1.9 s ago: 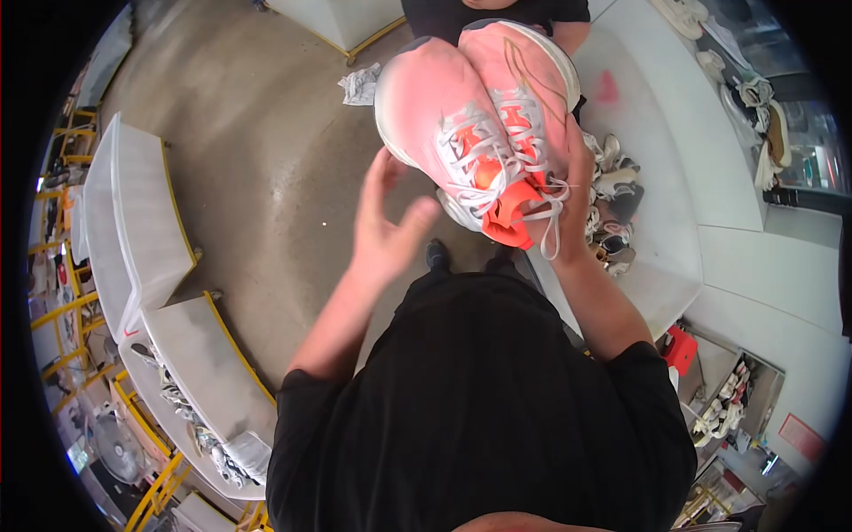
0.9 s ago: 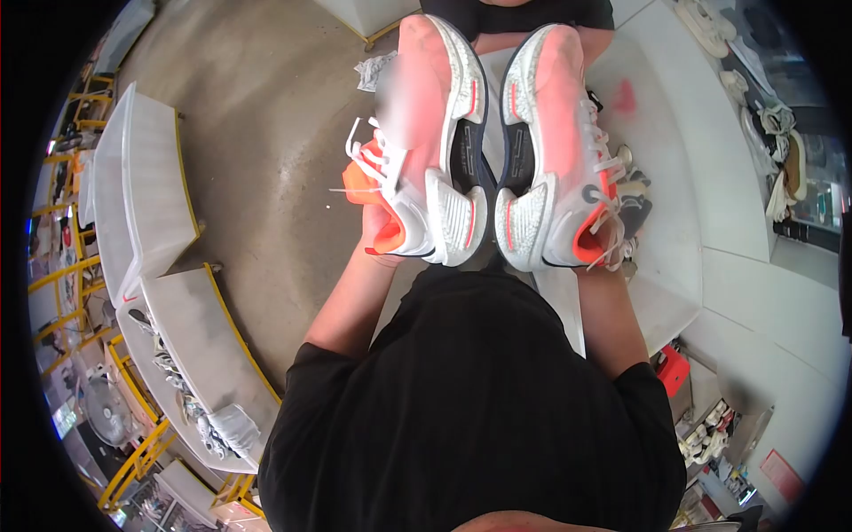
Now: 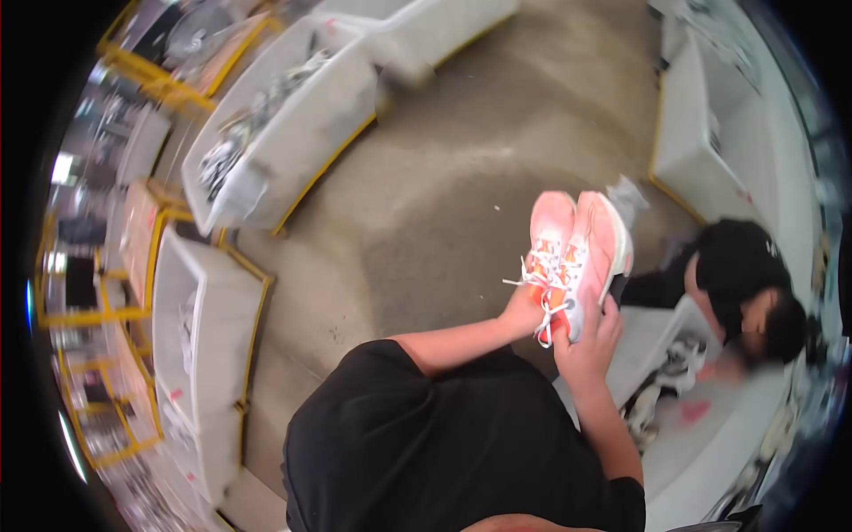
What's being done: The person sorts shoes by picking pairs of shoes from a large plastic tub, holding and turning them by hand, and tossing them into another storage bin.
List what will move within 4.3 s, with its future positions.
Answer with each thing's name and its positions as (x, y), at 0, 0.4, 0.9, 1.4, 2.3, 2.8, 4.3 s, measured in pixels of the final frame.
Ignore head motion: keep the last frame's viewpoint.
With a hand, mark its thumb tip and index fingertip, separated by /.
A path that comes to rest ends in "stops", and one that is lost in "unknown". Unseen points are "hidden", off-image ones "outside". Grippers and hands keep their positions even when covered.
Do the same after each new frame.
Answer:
pink running shoe: (549, 246) (461, 239) hidden hidden hidden hidden hidden
pink running shoe: (588, 266) (488, 252) hidden hidden hidden hidden hidden
white and blue sneaker: hidden hidden hidden (719, 377) (719, 392) (706, 416) (675, 464)
white and blue sneaker: hidden hidden hidden hidden (700, 393) (683, 424) (635, 493)
left hand: (565, 314)/(559, 271) (472, 246)/(497, 250) (317, 87)/(324, 93) (572, 339)/(571, 330) (729, 364)/(709, 357) (704, 388)/(688, 389) (665, 434)/(657, 447)
right hand: (567, 323)/(594, 289) (529, 304)/(535, 279) (576, 322)/(583, 305) (628, 395)/(637, 385) (701, 405)/(688, 394) (688, 431)/(688, 423) (617, 498)/(625, 494)

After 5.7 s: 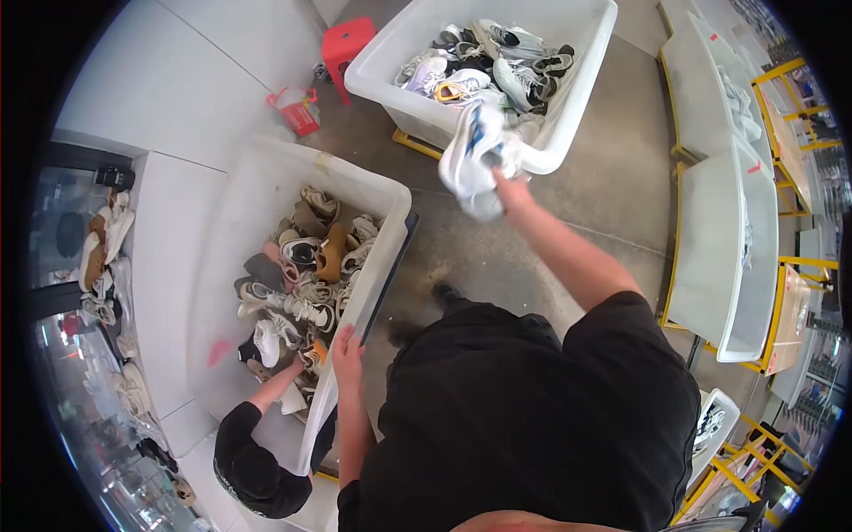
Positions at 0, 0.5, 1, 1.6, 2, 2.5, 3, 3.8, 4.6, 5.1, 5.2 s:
white and blue sneaker: (466, 153) (527, 90) hidden hidden hidden hidden hidden hidden hidden hidden hidden
white and blue sneaker: (490, 166) (538, 85) hidden hidden hidden hidden hidden hidden hidden hidden hidden
grey running shoe: hidden hidden hidden (276, 371) (276, 371) (276, 371) (286, 399) (316, 367) (341, 341) (320, 353) (312, 354)
grey running shoe: hidden hidden hidden hidden hidden hidden hidden (299, 377) (309, 348) (297, 331) (285, 328)
left hand: (361, 331)/(354, 320) (416, 257)/(411, 257) (390, 307)/(391, 311) (299, 394)/(304, 391) (275, 423)/(281, 416) (273, 438)/(278, 424) (258, 449)/(250, 425) (323, 384)/(298, 391) (325, 368)/(323, 369) (292, 391)/(296, 379) (284, 397)/(288, 381)
right hand: (491, 165)/(502, 165) (524, 114)/(530, 116) (438, 237)/(433, 234) (339, 324)/(335, 320) (307, 365)/(304, 356) (247, 363)/(246, 351) (240, 408)/(246, 400) (290, 370)/(289, 373) (310, 347)/(286, 334) (312, 331)/(308, 330) (304, 327)/(298, 329)

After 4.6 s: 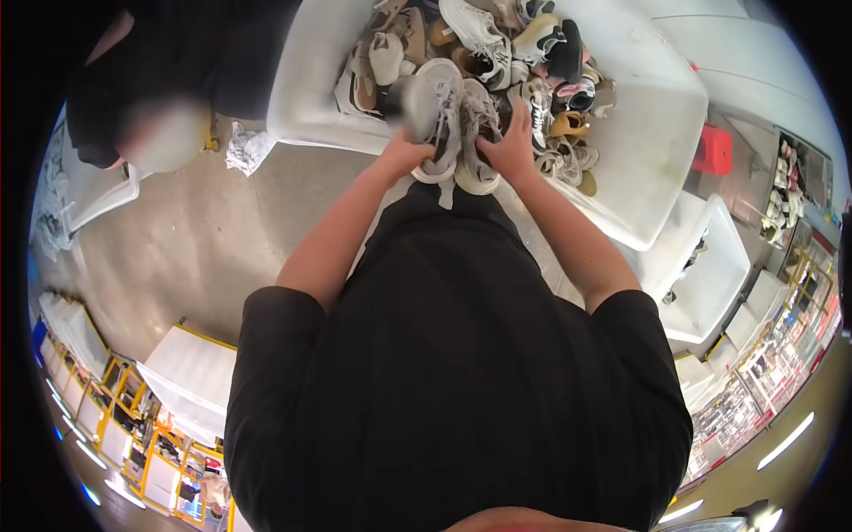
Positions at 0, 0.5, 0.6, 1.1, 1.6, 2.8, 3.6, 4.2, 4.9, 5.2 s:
grey running shoe: (437, 120) (424, 103) (425, 95) (454, 59) (513, 114) hidden hidden hidden hidden hidden
grey running shoe: (479, 136) (515, 122) (534, 114) (592, 95) (580, 188) hidden hidden hidden hidden hidden
left hand: (432, 150)/(418, 132) (399, 122)/(417, 116) (389, 115)/(417, 110) (452, 125)/(429, 55) (545, 210)/(557, 145) (410, 167)/(394, 145) (426, 154)/(409, 135) (393, 160)/(383, 143) (347, 179)/(337, 169) (351, 169)/(344, 165)
right hand: (479, 135)/(501, 95) (526, 162)/(514, 140) (547, 165)/(530, 138) (583, 176)/(628, 114) (575, 208)/(599, 187) unknown

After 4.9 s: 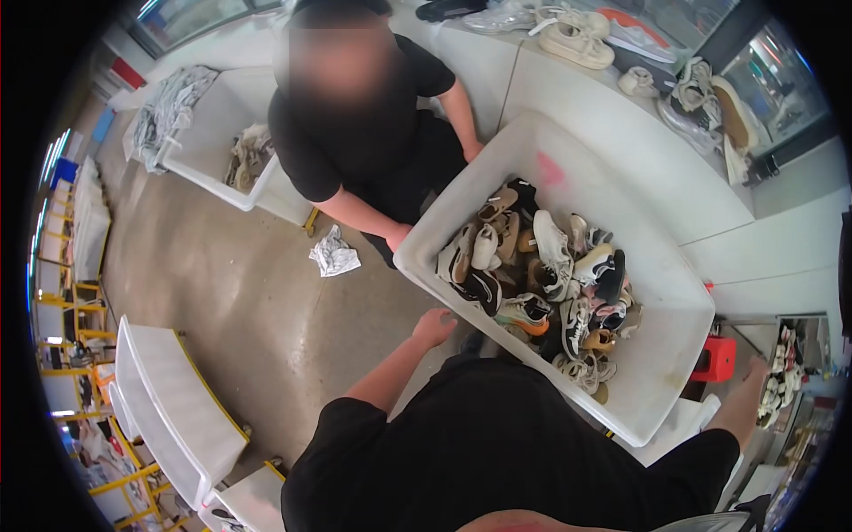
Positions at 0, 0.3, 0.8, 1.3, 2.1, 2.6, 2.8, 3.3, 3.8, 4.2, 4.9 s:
white and black chunky sneaker: (556, 275) (556, 275) (556, 275) (556, 275) (556, 275) (556, 275) (556, 275) (556, 275) (561, 274) (566, 318) (557, 298)
left hand: (456, 322)/(449, 313) (463, 316)/(456, 312) (463, 247)/(503, 194) (628, 430)/(674, 391) (688, 320)/(709, 300) (616, 249)/(618, 232) (514, 275)/(507, 273) (483, 283)/(483, 285) stops
right hand: (751, 359)/(754, 364) (735, 379)/(736, 380) (598, 396)/(604, 383) (603, 417)/(609, 411) (592, 378)/(592, 372) (598, 351)/(598, 349) (597, 327)/(596, 327) (557, 286)/(559, 276) (554, 290)/(562, 284) (557, 320)/(565, 326) (568, 290)/(574, 286)

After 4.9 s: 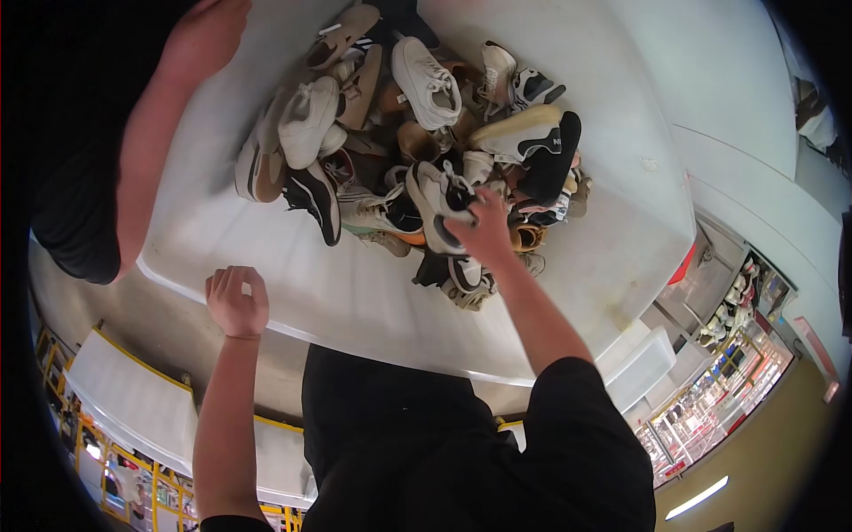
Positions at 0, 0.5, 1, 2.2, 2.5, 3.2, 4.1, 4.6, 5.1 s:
white and black chunky sneaker: (442, 206) (498, 126) (518, 157) (262, 355) (204, 434) outside (282, 497) (291, 496) hidden
white and black chunky sneaker: (535, 89) hidden hidden (379, 487) (430, 400) outside (278, 531) (286, 518) hidden
left hand: (248, 270)/(251, 277) (250, 270)/(254, 272) (248, 270)/(252, 272) (214, 495)/(209, 461) (149, 506)/(166, 517) outside outside (355, 505)/(350, 501) (345, 502)/(341, 497)
right hand: (452, 220)/(470, 202) (500, 78)/(500, 73) (520, 95)/(526, 96) (393, 497)/(406, 484) (413, 420)/(433, 405) outside outside/(286, 527) (290, 518)/(283, 511) outside

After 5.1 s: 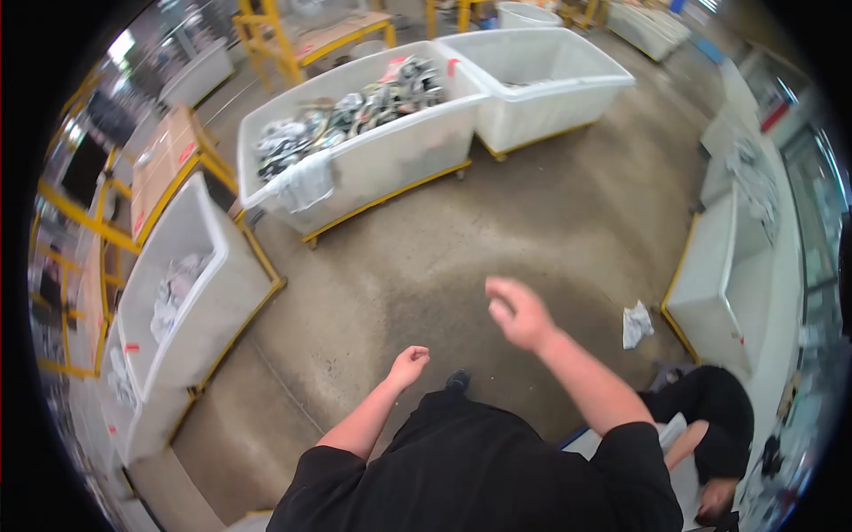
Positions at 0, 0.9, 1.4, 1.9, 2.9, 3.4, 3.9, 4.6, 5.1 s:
white low-top sneaker: hidden (607, 495) (607, 495) (607, 495) (566, 505) (566, 505) outside (617, 496) (593, 479)
white low-top sneaker: hidden outside outside outside outside outside outside outside (637, 524)
left hand: (428, 357)/(428, 350) (608, 439)/(606, 429) (654, 461)/(658, 446) (655, 465)/(662, 449) (650, 456)/(656, 441) (651, 458)/(658, 443) (650, 458)/(658, 443) (636, 510)/(643, 487) (631, 488)/(635, 487)
right hand: (493, 308)/(491, 285) (566, 527)/(561, 525) (622, 525)/(618, 525) outside (598, 512)/(597, 524) (590, 527)/(587, 525) outside (625, 529)/(625, 528) (613, 523)/outside

